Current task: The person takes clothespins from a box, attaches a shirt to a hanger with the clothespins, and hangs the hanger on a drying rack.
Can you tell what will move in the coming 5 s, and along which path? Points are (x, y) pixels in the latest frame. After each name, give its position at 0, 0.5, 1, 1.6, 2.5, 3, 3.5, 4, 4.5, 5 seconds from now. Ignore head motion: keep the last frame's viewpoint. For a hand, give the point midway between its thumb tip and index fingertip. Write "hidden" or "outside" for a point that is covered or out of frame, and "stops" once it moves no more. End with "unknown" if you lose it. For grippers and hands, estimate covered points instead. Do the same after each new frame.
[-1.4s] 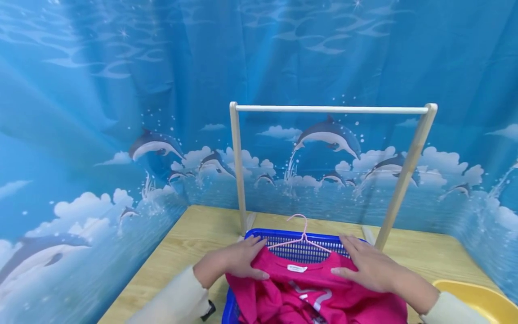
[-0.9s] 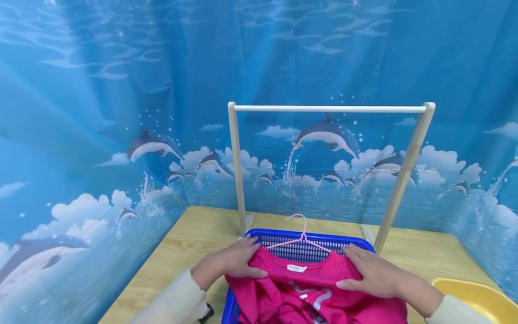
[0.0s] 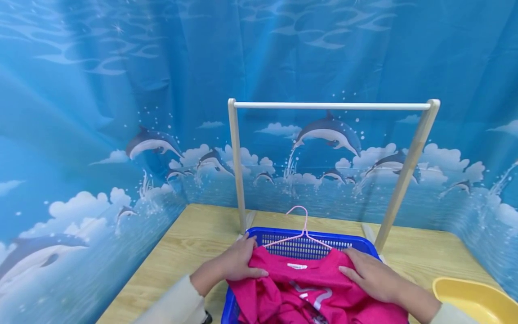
magenta shirt with star print: (312, 289) (311, 289) (312, 288) (311, 286) (309, 282) (309, 282) (310, 282) (311, 280) (311, 277) (313, 276)
light pink hanger: (304, 232) (305, 230) (303, 231) (305, 227) (306, 220) (307, 220) (308, 220) (312, 220) (317, 218) (319, 216)
left hand: (261, 259) (262, 257) (258, 254) (257, 251) (255, 242) (256, 244) (258, 243) (258, 239) stops
right hand: (339, 260) (344, 256) (348, 257) (348, 251) (354, 249) (349, 248) (352, 247) (356, 246) (361, 244) (363, 243)

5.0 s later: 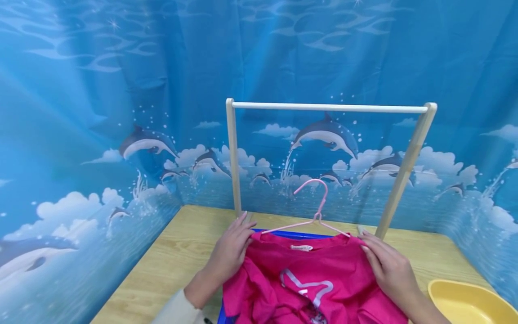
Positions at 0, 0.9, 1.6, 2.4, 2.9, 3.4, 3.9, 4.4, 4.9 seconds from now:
right hand: (361, 245) (361, 249) (361, 249) (362, 249) (383, 245) (405, 246) (401, 251) (368, 255) (370, 255)

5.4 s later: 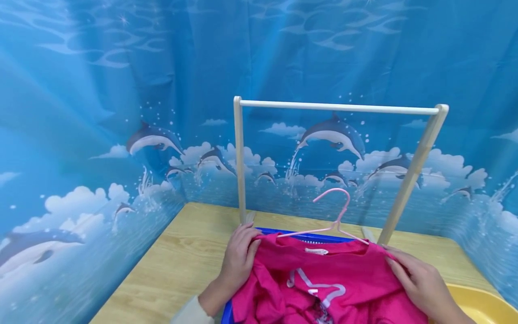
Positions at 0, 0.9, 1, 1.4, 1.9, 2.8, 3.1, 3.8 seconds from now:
right hand: (384, 255) (388, 252) (388, 252) (386, 253) (386, 256) (386, 258) (391, 259) (416, 257)

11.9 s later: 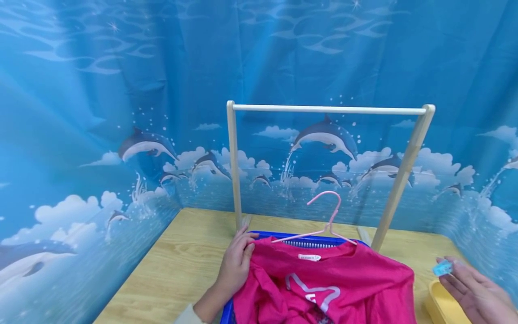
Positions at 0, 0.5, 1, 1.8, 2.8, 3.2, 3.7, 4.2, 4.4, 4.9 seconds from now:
light blue clothespin: (443, 268) (428, 261) (423, 253) (383, 241) (358, 237) (351, 236) (334, 240) (313, 238) (310, 238) (292, 235)
right hand: (450, 259) (439, 257) (432, 251) (396, 239) (369, 234) (361, 233) (341, 234) (320, 235) (315, 235) (295, 232)

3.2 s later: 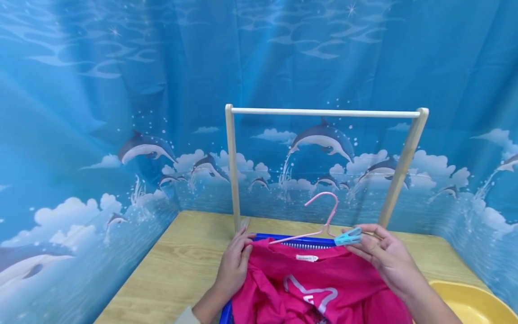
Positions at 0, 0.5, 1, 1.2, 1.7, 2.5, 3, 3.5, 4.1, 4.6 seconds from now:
light blue clothespin: (348, 238) (331, 241) (310, 239) (307, 239) (290, 236) (271, 231) (264, 231) (263, 231) stops
right hand: (357, 234) (338, 235) (317, 236) (312, 237) (292, 234) (269, 230) (261, 231) (258, 232) (258, 236) (257, 237)

